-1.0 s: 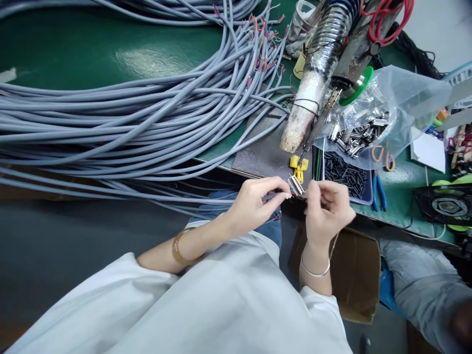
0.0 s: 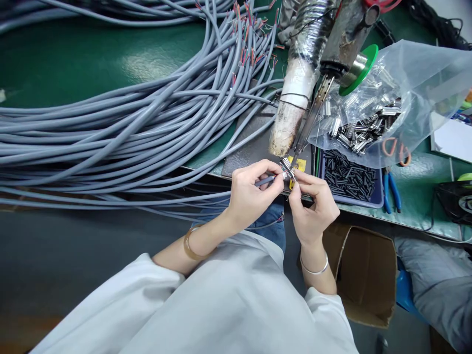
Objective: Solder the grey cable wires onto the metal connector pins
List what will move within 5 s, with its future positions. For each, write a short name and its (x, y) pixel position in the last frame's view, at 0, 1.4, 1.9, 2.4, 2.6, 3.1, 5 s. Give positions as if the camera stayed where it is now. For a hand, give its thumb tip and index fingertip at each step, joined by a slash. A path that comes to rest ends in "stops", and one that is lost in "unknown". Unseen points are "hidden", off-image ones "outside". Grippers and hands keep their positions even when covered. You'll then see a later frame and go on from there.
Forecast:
metal D-sub connector: (288, 169) (287, 168) (288, 168) (288, 176) (285, 181) (281, 186) (279, 181)
grey cable: (264, 181) (267, 181) (267, 183) (261, 192) (257, 199) (254, 199) (257, 194)
left hand: (280, 176)/(282, 178) (280, 175)/(284, 178) (283, 174)/(287, 178) (277, 190)/(288, 185) (273, 198)/(276, 193) (275, 199)/(272, 202) (272, 195)/(279, 191)
right hand: (294, 186)/(294, 190) (291, 183)/(292, 186) (290, 183)/(291, 185) (296, 188)/(294, 189) (295, 192)/(294, 193) (323, 224)/(337, 217) unknown

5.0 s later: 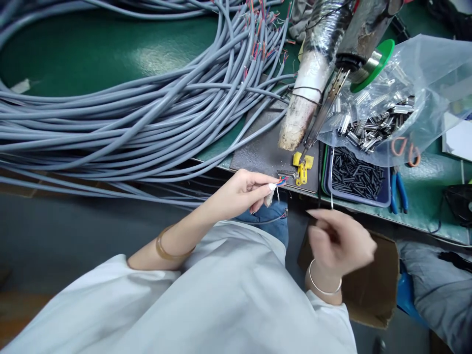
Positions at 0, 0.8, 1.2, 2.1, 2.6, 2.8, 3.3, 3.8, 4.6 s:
metal D-sub connector: (286, 176) (301, 284) (299, 248) (294, 182) (292, 183) (293, 183) (290, 182) (298, 192) (294, 176)
grey cable: (264, 188) (278, 262) (270, 196) (271, 192) (270, 192) (269, 193) (266, 190) (270, 204) (270, 188)
black heat-shrink sleeve: hidden hidden (366, 194) (306, 201) (309, 207) (294, 199) (289, 201) hidden hidden
thin silver wire: hidden hidden (352, 170) hidden hidden hidden hidden hidden (327, 192)
left hand: (279, 190)/(286, 187) (293, 267)/(289, 273) (289, 196)/(283, 201) (291, 195)/(287, 198) (290, 195)/(285, 198) (290, 197)/(285, 201) (283, 198)/(283, 188) (288, 210)/(290, 213) (289, 189)/(283, 191)

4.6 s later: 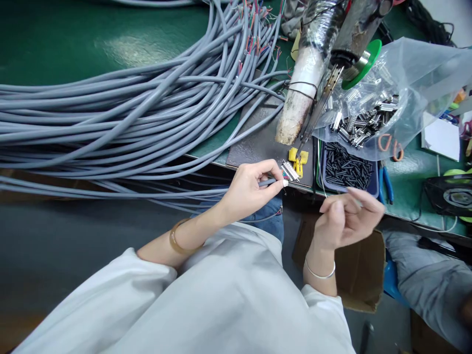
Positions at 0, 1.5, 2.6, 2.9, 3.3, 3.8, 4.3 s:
metal D-sub connector: (291, 171) (290, 157) (294, 189) (262, 213) (247, 212) stops
metal D-sub connector: hidden hidden hidden hidden hidden (342, 126) (371, 164)
grey cable: (267, 183) (269, 167) (272, 196) (247, 217) (216, 219) stops
grey cable: hidden hidden hidden hidden hidden (207, 124) (222, 131)
thin silver wire: (323, 184) hidden hidden (353, 171) hidden hidden hidden
left hand: (286, 183)/(281, 185) (285, 165)/(285, 169) (284, 197)/(285, 202) (259, 222)/(264, 222) (241, 139)/(245, 135) (211, 128)/(220, 121) (235, 134)/(227, 137)
right hand: (333, 197)/(338, 185) (301, 168)/(302, 171) (336, 186)/(336, 186) (360, 210)/(379, 193) (361, 144)/(367, 144) (342, 131)/(351, 131) (370, 162)/(387, 166)

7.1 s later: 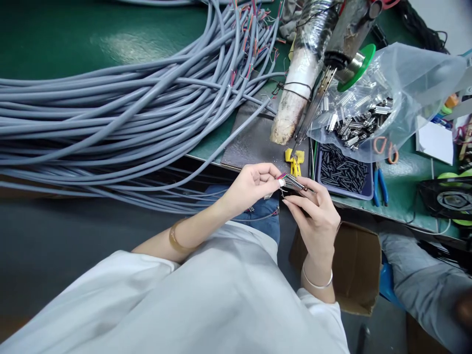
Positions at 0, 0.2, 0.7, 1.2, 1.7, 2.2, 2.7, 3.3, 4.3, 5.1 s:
metal D-sub connector: (296, 183) (297, 184) (295, 184) (341, 183) (310, 179) (292, 178) (291, 179) (292, 169) (293, 163) (294, 161)
grey cable: (268, 182) (269, 184) (267, 189) (270, 195) (268, 204) (269, 203) (268, 195) (266, 175) (268, 168) (268, 168)
left hand: (289, 182)/(281, 185) (291, 188)/(281, 189) (289, 196)/(283, 192) (281, 196)/(284, 195) (291, 189)/(288, 197) (293, 200)/(284, 202) (289, 192)/(278, 194) (289, 171)/(275, 175) (287, 164)/(276, 168) (289, 159)/(279, 165)
right hand: (290, 203)/(283, 201) (290, 203)/(284, 201) (291, 204)/(285, 201) (337, 196)/(341, 198) (313, 192)/(311, 192) (294, 190)/(293, 188) (294, 193)/(291, 191) (292, 182)/(293, 185) (292, 177)/(293, 179) (290, 173)/(291, 173)

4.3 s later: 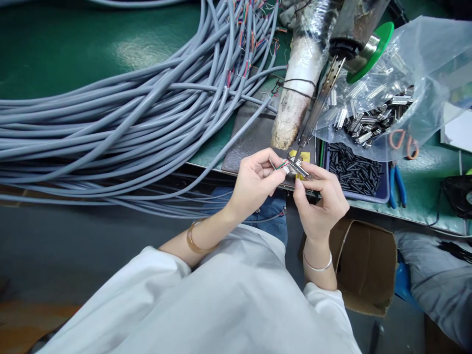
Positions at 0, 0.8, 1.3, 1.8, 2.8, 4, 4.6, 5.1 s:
metal D-sub connector: (297, 168) (298, 166) (300, 175) (290, 196) (287, 185) (298, 163) (294, 167) (295, 167)
grey cable: (270, 174) (270, 175) (269, 186) (267, 194) (265, 194) (270, 174) (269, 178) (267, 176)
left hand: (291, 169)/(278, 173) (292, 164)/(281, 171) (290, 183)/(286, 174) (292, 193)/(287, 190) (287, 190)/(276, 186) (293, 165)/(280, 168) (291, 173)/(284, 174) (288, 172)/(282, 173)
right hand: (297, 182)/(297, 186) (295, 178)/(294, 179) (299, 185)/(300, 187) (303, 191)/(299, 183) (327, 206)/(338, 205) (297, 180)/(297, 182) stops

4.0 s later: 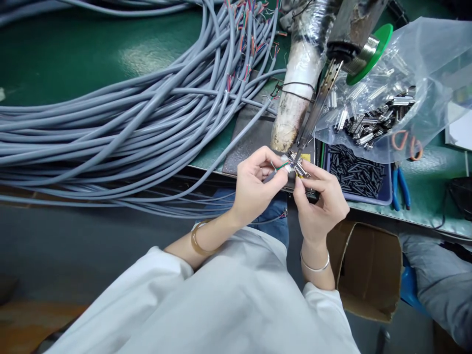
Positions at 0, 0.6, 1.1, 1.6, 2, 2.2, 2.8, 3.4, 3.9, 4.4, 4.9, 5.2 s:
metal D-sub connector: (298, 165) (294, 169) (295, 169) (301, 190) (296, 189) (295, 186) (295, 181) (293, 184) (288, 188) (292, 179) (292, 168) (293, 167)
grey cable: (270, 176) (268, 180) (266, 178) (266, 193) (266, 199) (266, 198) (267, 194) (266, 196) (264, 195) (266, 191) (267, 180) (268, 177)
left hand: (293, 168)/(280, 171) (291, 175)/(284, 176) (288, 174)/(282, 175) (287, 194)/(292, 183) (287, 203)/(291, 185) (288, 203)/(291, 186) (288, 197)/(288, 181) (289, 197)/(290, 192) (286, 195)/(277, 193) (290, 191)/(280, 188) (289, 177)/(278, 178) (291, 175)/(281, 175)
right hand: (296, 182)/(296, 184) (297, 183)/(296, 187) (293, 183)/(294, 186) (318, 192)/(318, 196) (295, 199)/(291, 201) (292, 197)/(289, 198) (293, 193)/(289, 196) (291, 194)/(288, 196) (340, 206)/(354, 198) (296, 194)/(297, 197) (298, 186)/(300, 192) (301, 183)/(303, 190)

